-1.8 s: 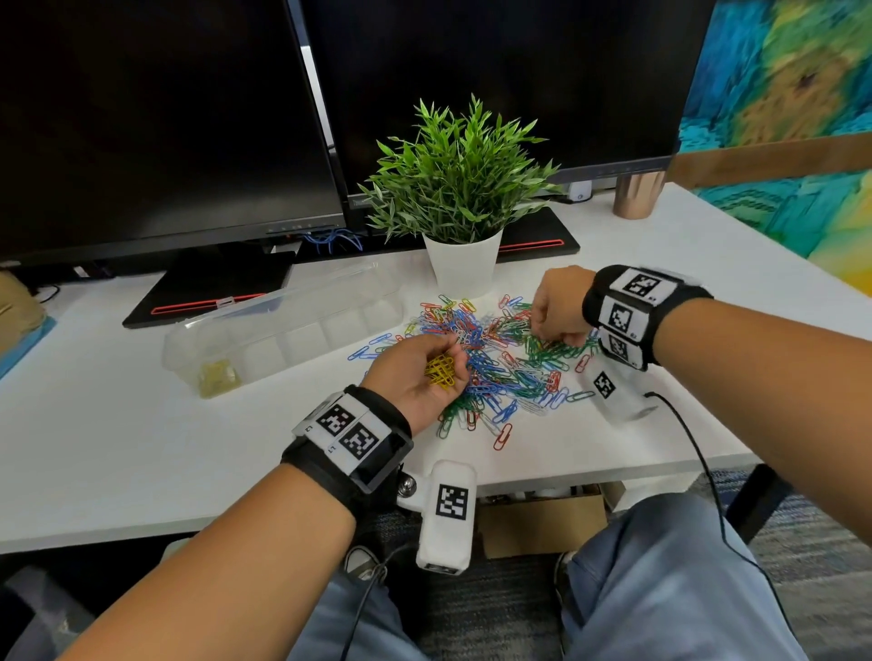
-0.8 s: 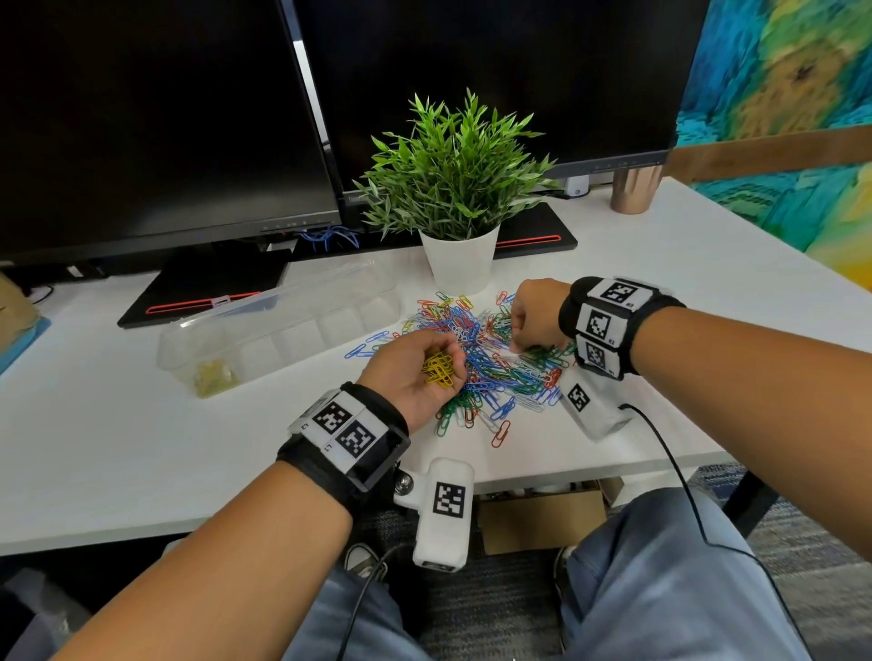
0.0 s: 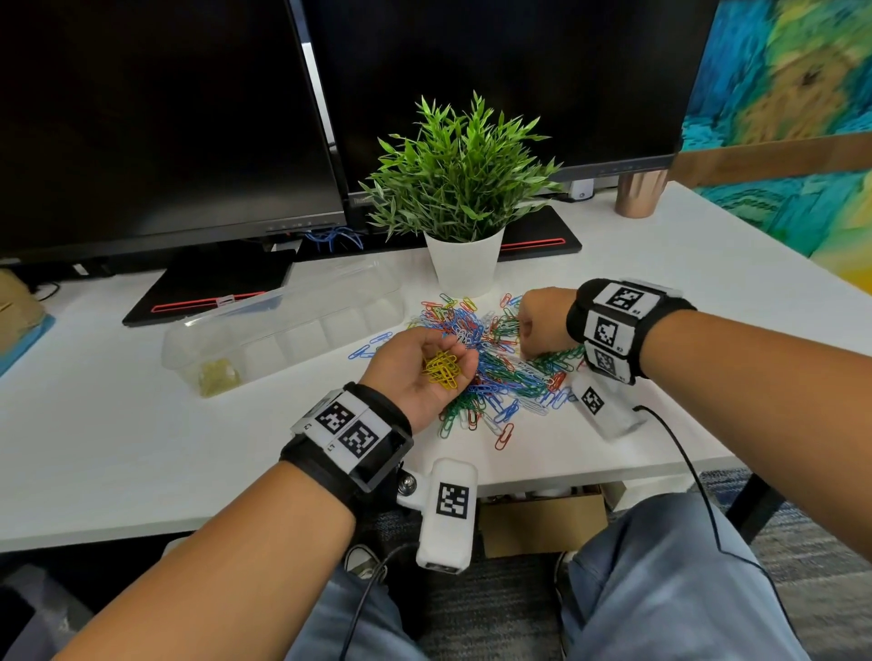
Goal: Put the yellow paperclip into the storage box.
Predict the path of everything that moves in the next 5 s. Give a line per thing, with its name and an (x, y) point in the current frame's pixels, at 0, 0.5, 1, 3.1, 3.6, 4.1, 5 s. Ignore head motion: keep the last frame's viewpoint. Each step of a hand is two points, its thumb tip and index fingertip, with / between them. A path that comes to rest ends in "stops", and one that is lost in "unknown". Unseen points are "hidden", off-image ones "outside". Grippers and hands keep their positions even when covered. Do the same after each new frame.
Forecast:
bunch of yellow paperclips: (441, 368) (456, 359) (447, 367) (363, 340) hidden hidden hidden
left hand: (448, 339)/(456, 340) (459, 331)/(469, 333) (459, 342)/(466, 338) (360, 310)/(371, 309) unknown
right hand: (516, 355)/(533, 346) (485, 318)/(500, 325) (527, 329)/(522, 339) (458, 319)/(455, 323) unknown

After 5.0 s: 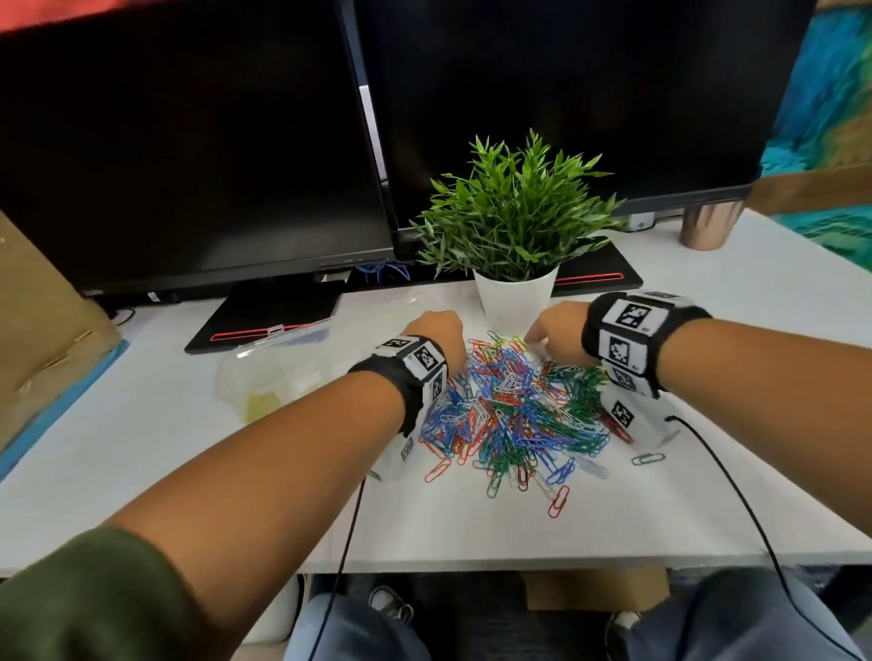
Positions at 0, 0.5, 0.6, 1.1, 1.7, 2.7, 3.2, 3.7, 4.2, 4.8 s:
bunch of yellow paperclips: hidden hidden hidden hidden hidden hidden (483, 377) (439, 372) (442, 390) (448, 399)
left hand: (457, 358)/(448, 353) (443, 388)/(443, 390) (451, 380)/(443, 382) (477, 373)/(457, 362) (492, 383)/(466, 373) (455, 370)/(458, 376) (477, 356)/(497, 362) (438, 352)/(450, 363) (449, 370)/(460, 370) (454, 376)/(467, 380)
right hand: (547, 345)/(534, 341) (527, 360)/(537, 357) (522, 362)/(540, 355) (531, 357)/(539, 355) (533, 361)/(531, 368) (534, 382)/(528, 382) (478, 355)/(473, 359) (517, 332)/(498, 326) (510, 349)/(511, 337) (536, 359)/(534, 359)

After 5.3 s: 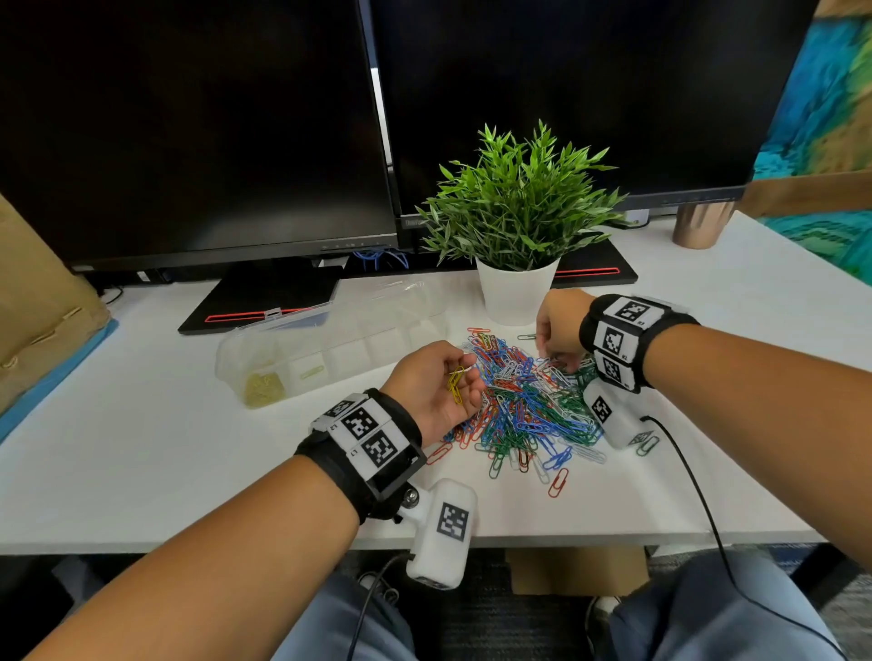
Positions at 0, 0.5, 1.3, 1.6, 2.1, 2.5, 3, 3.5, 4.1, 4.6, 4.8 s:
bunch of yellow paperclips: (456, 384) (459, 389) (460, 381) (449, 378) (446, 383) (441, 385) (448, 386) (445, 390) (440, 394) stops
left hand: (462, 360)/(474, 365) (465, 364)/(478, 369) (465, 354)/(479, 356) (450, 356)/(467, 357) (450, 364)/(462, 362) (445, 364)/(457, 362) (451, 363)/(466, 361) (447, 374)/(460, 361) (442, 380)/(460, 365) (448, 381)/(464, 369) (454, 381)/(463, 370)
right hand: (550, 351)/(550, 356) (546, 364)/(568, 361) (489, 365)/(491, 368) (485, 331)/(487, 338) (523, 340)/(518, 343) (487, 342)/(490, 336) (493, 345)/(490, 350) (508, 402)/(507, 388) (490, 388)/(503, 374) (512, 369)/(512, 374) (494, 392)/(522, 378)

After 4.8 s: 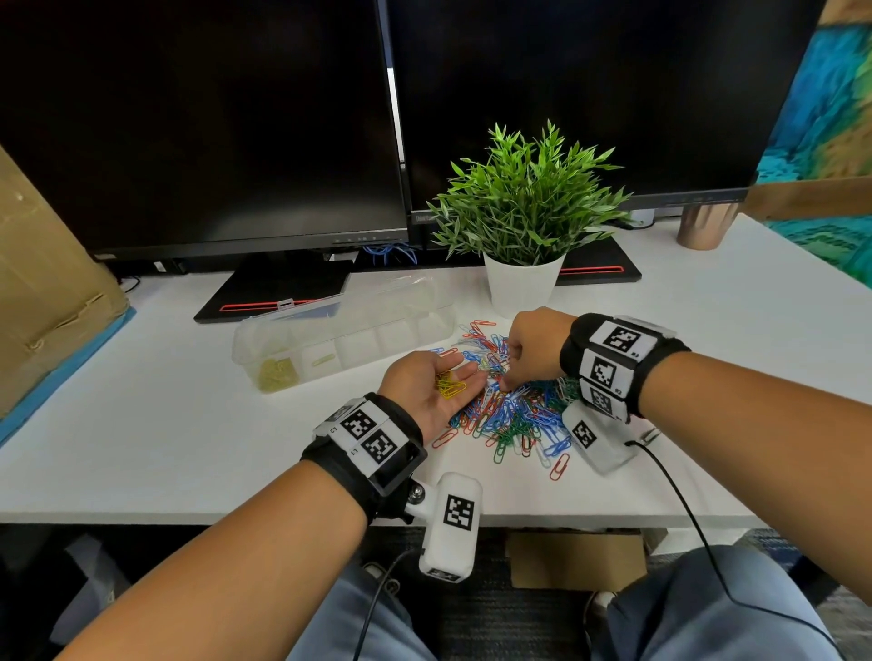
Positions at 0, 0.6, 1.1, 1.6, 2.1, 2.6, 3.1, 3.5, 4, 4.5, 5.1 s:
bunch of yellow paperclips: (450, 386) (455, 382) (452, 390) (448, 389) (452, 379) (446, 378) (445, 380) (427, 382) (431, 385) (439, 389) (490, 390)
left hand: (461, 369)/(470, 358) (459, 368)/(473, 357) (463, 376)/(466, 365) (456, 381)/(465, 367) (464, 354)/(478, 352) (457, 375)/(465, 357) (446, 365)/(457, 360) (438, 363)/(443, 359) (438, 366)/(449, 356) (451, 370)/(460, 358) (494, 366)/(512, 358)
right hand: (499, 381)/(526, 369) (509, 360)/(517, 369) (511, 351)/(515, 356) (503, 356)/(513, 357) (460, 361)/(460, 364) (496, 353)/(493, 358) (461, 369)/(464, 364) (500, 348)/(503, 356) (514, 371)/(514, 370) (512, 372)/(533, 376) (507, 367)/(502, 368)

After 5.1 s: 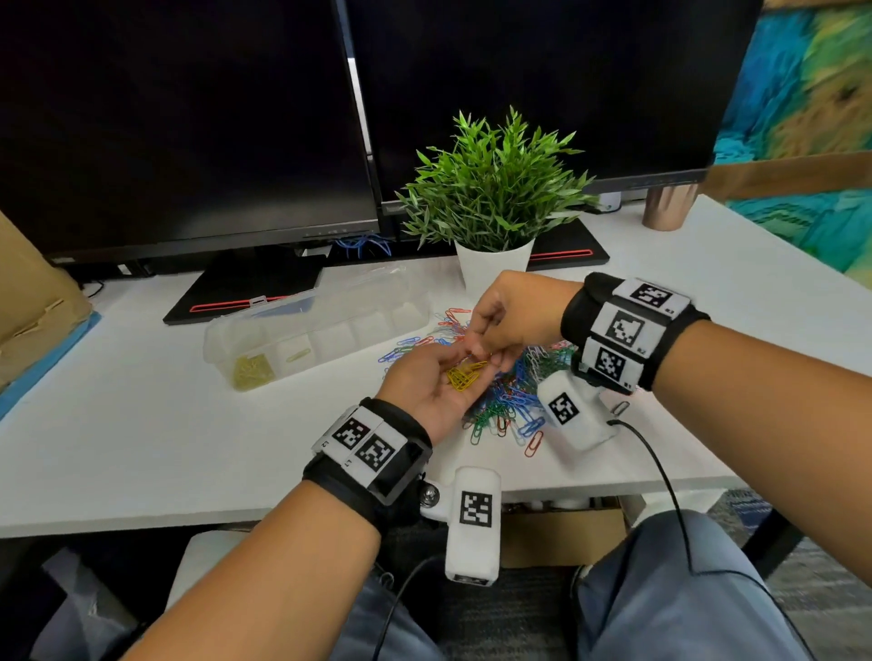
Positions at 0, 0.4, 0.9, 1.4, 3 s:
left hand: (468, 350)/(485, 342) (482, 364)/(484, 345) (463, 366)/(468, 350) (454, 355)/(470, 347) unknown
right hand: (480, 351)/(475, 352) (571, 382)/(567, 359) (547, 342)/(534, 336) (614, 321)/(616, 331) unknown

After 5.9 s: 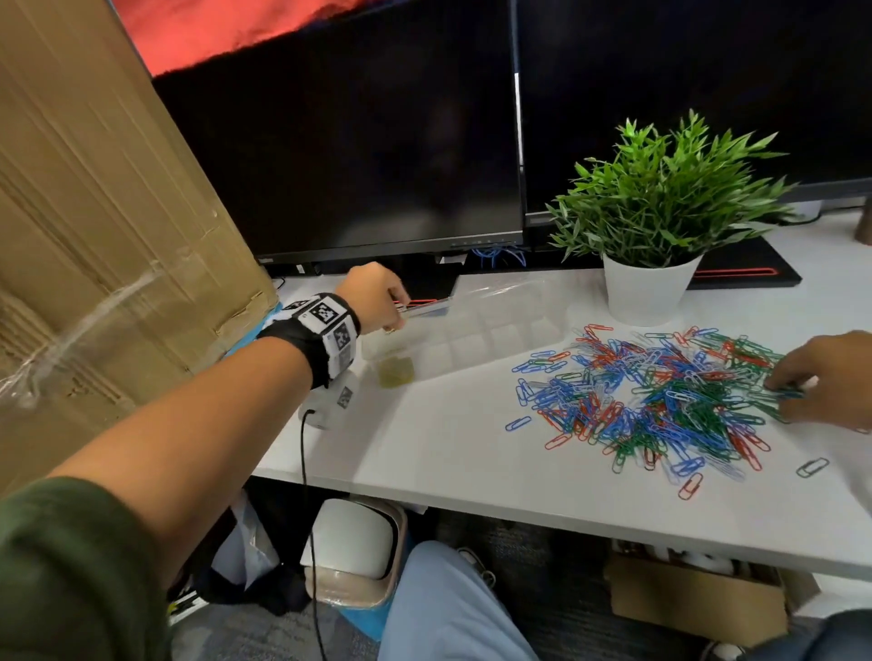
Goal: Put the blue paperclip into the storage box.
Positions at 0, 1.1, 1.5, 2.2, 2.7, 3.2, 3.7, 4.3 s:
bunch of blue paperclips: hidden hidden (524, 374) hidden hidden (481, 395) (487, 393) (495, 390)
blue paperclip: (518, 424) (518, 424) (518, 424) (518, 424) (518, 424) (518, 424) (515, 426) (498, 377)
left hand: (399, 324)/(407, 306) (528, 375)/(535, 372) (519, 365)/(536, 365) (495, 351)/(505, 349) (494, 374)/(508, 382) (496, 370)/(512, 386) (480, 362)/(489, 366) (497, 358)/(516, 371)
right hand: (771, 418)/(774, 404) (571, 376)/(570, 381) (591, 360)/(594, 371) (536, 350)/(535, 362) (513, 393)/(527, 380) (515, 367)/(532, 371) (520, 428)/(514, 417) (511, 374)/(520, 374)

